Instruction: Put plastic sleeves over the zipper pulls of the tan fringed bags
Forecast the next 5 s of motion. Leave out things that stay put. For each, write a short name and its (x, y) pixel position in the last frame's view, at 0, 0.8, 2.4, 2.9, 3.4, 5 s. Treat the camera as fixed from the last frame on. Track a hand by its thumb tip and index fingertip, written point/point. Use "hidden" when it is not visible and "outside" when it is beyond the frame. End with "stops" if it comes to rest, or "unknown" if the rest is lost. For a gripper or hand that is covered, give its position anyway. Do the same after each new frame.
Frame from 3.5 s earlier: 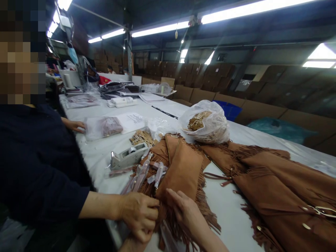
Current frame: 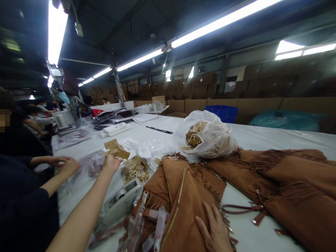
tan fringed bag: (191, 213) (184, 250) hidden hidden hidden hidden
left hand: (117, 146)/(120, 146) (115, 144)/(112, 145) unknown
right hand: (199, 215)/(203, 203) outside unknown

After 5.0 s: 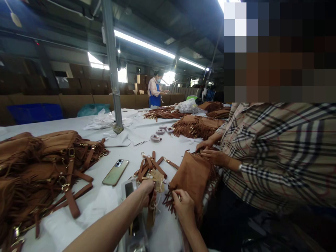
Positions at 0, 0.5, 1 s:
bunch of brown paper hang tags: (154, 189) (152, 194) (146, 185)
left hand: (158, 180)/(159, 184) (155, 184)/(157, 170) (165, 190)/(164, 190)

